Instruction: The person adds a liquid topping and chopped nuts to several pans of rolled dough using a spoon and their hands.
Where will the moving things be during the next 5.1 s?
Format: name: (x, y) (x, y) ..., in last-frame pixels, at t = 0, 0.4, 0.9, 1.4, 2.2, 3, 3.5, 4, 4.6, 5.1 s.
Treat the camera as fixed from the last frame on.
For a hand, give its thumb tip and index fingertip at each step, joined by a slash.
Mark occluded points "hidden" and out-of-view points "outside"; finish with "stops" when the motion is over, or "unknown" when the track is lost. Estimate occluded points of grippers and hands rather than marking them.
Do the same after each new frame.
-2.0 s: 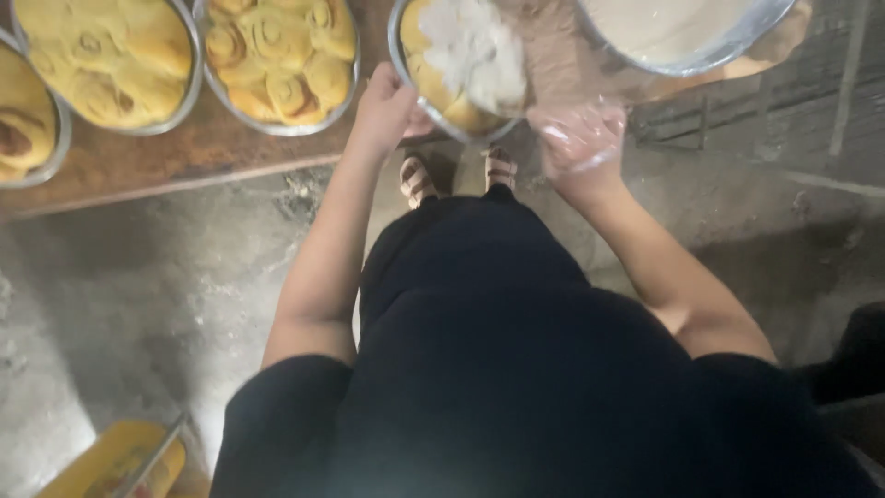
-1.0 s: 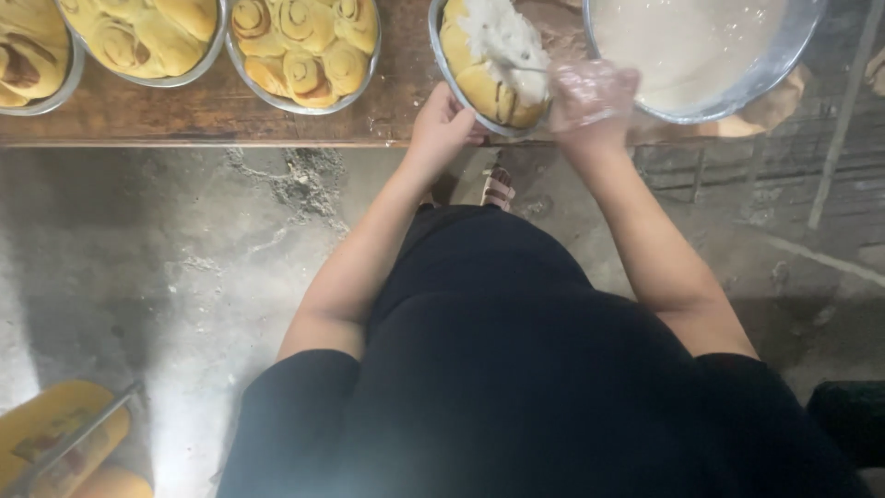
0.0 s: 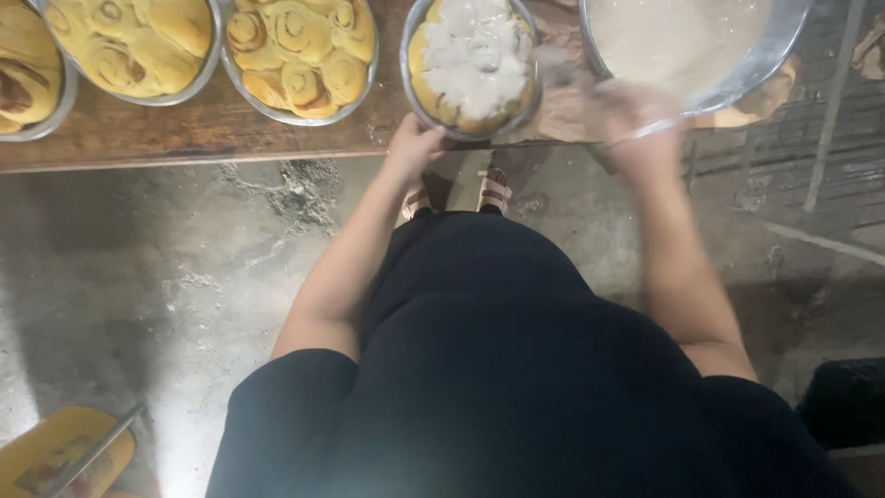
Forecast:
round metal pan of rolls with icing and nuts: (472, 62) (487, 70) (458, 21) (158, 24) outside outside outside outside outside outside
metal spoon: (574, 79) (558, 47) (538, 8) (373, 20) hidden (308, 29) stops
left hand: (441, 127)/(439, 119) (465, 116)/(465, 99) (419, 87)/(420, 65) (223, 163)/(178, 143) (298, 44)/(282, 16) (289, 43)/(278, 11) (273, 46)/(264, 13) (272, 50)/(262, 21) (279, 61)/(263, 31) (247, 95)/(228, 68)
right hand: (611, 104)/(609, 88) (545, 124)/(530, 110) (577, 46)/(573, 36) outside outside outside outside unknown

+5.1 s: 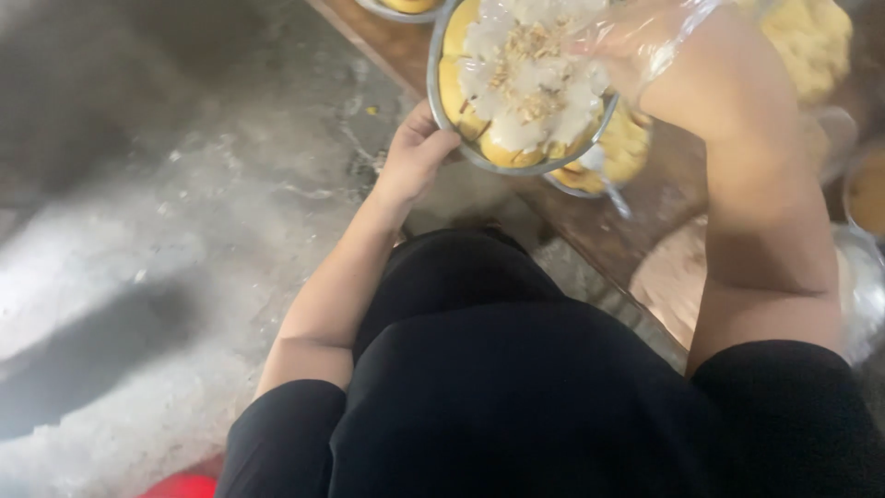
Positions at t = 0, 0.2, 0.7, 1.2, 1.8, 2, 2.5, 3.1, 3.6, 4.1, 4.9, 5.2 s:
round metal pan of rolls with icing and nuts: (523, 72) (419, 67) outside outside outside outside outside hidden hidden hidden hidden hidden
small round metal pan of swirled rolls: (614, 149) (614, 149) (614, 149) (614, 149) (614, 149) (614, 149) (614, 149) (532, 106) (504, 124) (534, 163) (541, 170) (534, 180)
metal spoon: (607, 183) (607, 183) hidden hidden hidden hidden hidden (534, 179) (581, 224) (625, 266) (565, 172) (583, 192)
left hand: (455, 137)/(463, 106) (382, 134)/(385, 107) (290, 75)/(294, 53) outside outside outside (396, 78)/(408, 76) (465, 133)/(474, 132) (445, 134)/(455, 132) (449, 160)/(450, 155) (483, 157)/(492, 150) (487, 152)/(494, 150)
right hand: (594, 49)/(600, 48) (440, 30)/(456, 6) outside outside outside (523, 27)/(525, 35) (592, 202)/(599, 209) (537, 196)/(542, 194) (634, 240)/(637, 229) (640, 299)/(637, 293) (570, 218)/(574, 200) (566, 251)/(568, 237)

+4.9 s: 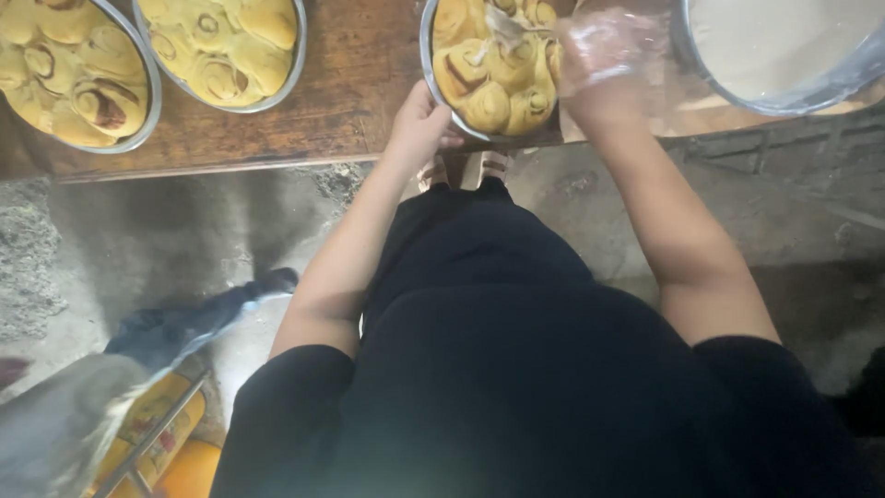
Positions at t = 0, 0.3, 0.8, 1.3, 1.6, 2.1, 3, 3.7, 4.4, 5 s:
small round metal pan of swirled rolls: (498, 58) (502, 73) (483, 64) (494, 58) (524, 50) (493, 69) (485, 64) (516, 75) (501, 58) (526, 39)
metal spoon: (530, 29) (569, 25) (632, 18) (691, 12) (628, 39) (521, 85) (640, 57) (556, 54) (560, 61) (563, 67)
left hand: (447, 103)/(449, 87) (445, 94)/(450, 85) (412, 59)/(417, 59) (400, 71)/(394, 59) (471, 109)/(468, 104) (432, 80)/(430, 84) (437, 123)/(434, 114) (458, 86)/(462, 74) (423, 66)/(424, 53) (489, 94)/(483, 82)
right hand: (572, 66)/(557, 47) (601, 98)/(589, 85) (694, 101)/(690, 88) (699, 41)/(697, 30) (611, 57)/(604, 46) (570, 96)/(558, 89) (671, 80)/(667, 78) (591, 76)/(576, 71) (688, 97)/(687, 90) (607, 99)/(605, 86)

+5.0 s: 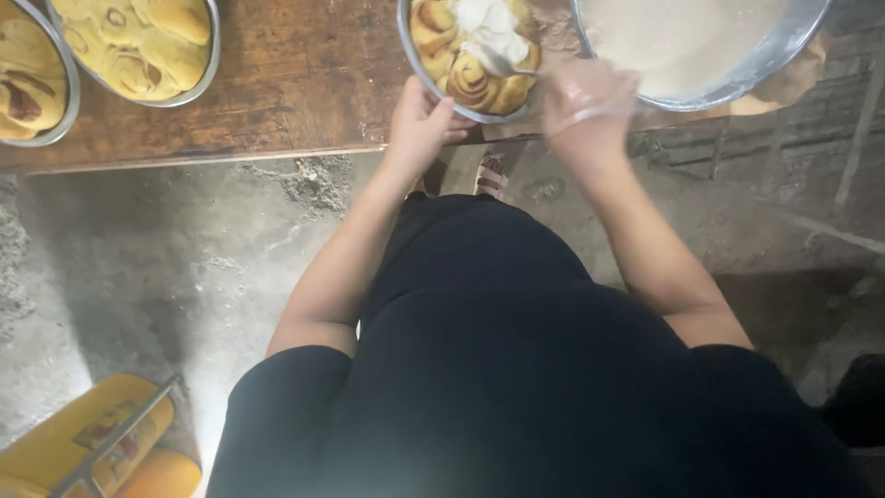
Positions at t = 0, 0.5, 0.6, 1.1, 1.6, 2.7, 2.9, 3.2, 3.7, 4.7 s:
small round metal pan of swirled rolls: (473, 41) (463, 43) (461, 38) (452, 71) (439, 63) (439, 52) (448, 66) (423, 69) (442, 54) (434, 61)
metal spoon: (514, 68) (490, 90) (484, 96) (634, 43) (523, 76) (464, 117) (508, 89) (565, 52) (572, 58) (585, 68)
left hand: (446, 96)/(442, 85) (443, 81)/(438, 74) (439, 79)/(435, 70) (389, 84)/(392, 77) (395, 115)/(389, 106) (410, 84)/(410, 68) (410, 85)/(413, 74) (355, 87)/(353, 77) (399, 110)/(397, 103) (364, 91)/(357, 73)
right hand: (559, 99)/(556, 86) (524, 114)/(514, 100) (537, 107)/(533, 105) (642, 81)/(640, 76) (559, 85)/(558, 73) (502, 131)/(487, 117) (498, 115)/(487, 102) (590, 77)/(584, 69) (509, 91)/(504, 81) (621, 81)/(619, 77)

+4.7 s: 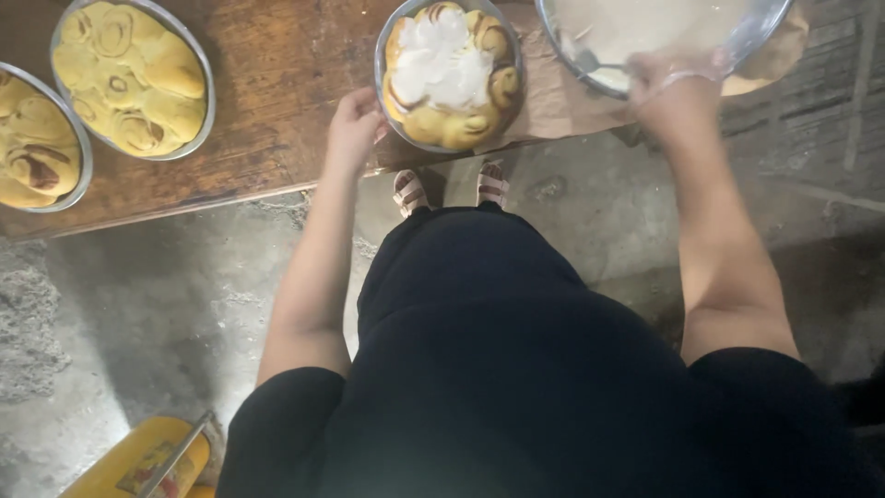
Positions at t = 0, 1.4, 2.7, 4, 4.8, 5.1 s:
small round metal pan of swirled rolls: (449, 75) (439, 66) (432, 65) (472, 47) (456, 59) (450, 66)
metal spoon: (604, 65) (587, 47) hidden hidden hidden hidden
left hand: (384, 112)/(375, 95) (384, 122)/(379, 105) (391, 101)/(387, 87) (447, 100)/(434, 84) (428, 95)/(422, 77) (419, 100)/(407, 93)
right hand: (644, 74)/(641, 70) (622, 64)/(619, 59) (564, 93)/(558, 87) (546, 108)/(534, 93) (512, 72)/(496, 57) (549, 88)/(533, 83)

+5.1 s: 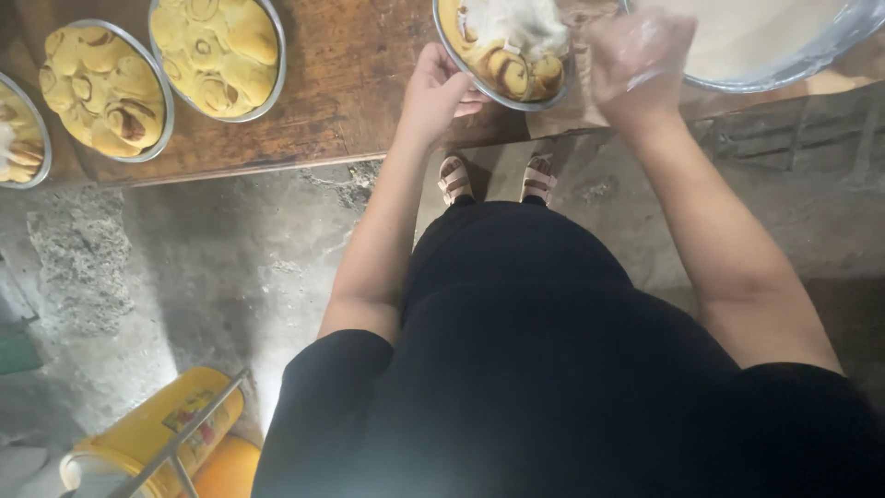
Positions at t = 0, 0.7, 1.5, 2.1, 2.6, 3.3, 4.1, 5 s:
small round metal pan of swirled rolls: (503, 37) (476, 72) (470, 35) (483, 20) (481, 31) (493, 29) (498, 57) (496, 47)
metal spoon: hidden (574, 52) outside (515, 13) (490, 16) (532, 25) (575, 33) (528, 29)
left hand: (469, 70)/(458, 64) (428, 102)/(424, 97) (453, 84)/(451, 83) (467, 68)/(466, 50) (464, 77)/(464, 50) (464, 64)/(464, 51) (452, 113)/(449, 106) (470, 91)/(464, 85)
right hand: (605, 60)/(588, 53) (612, 78)/(612, 78) outside (560, 41)/(545, 28) (549, 22)/(534, 11) (573, 62)/(562, 53) (613, 48)/(610, 41) (585, 41)/(563, 35)

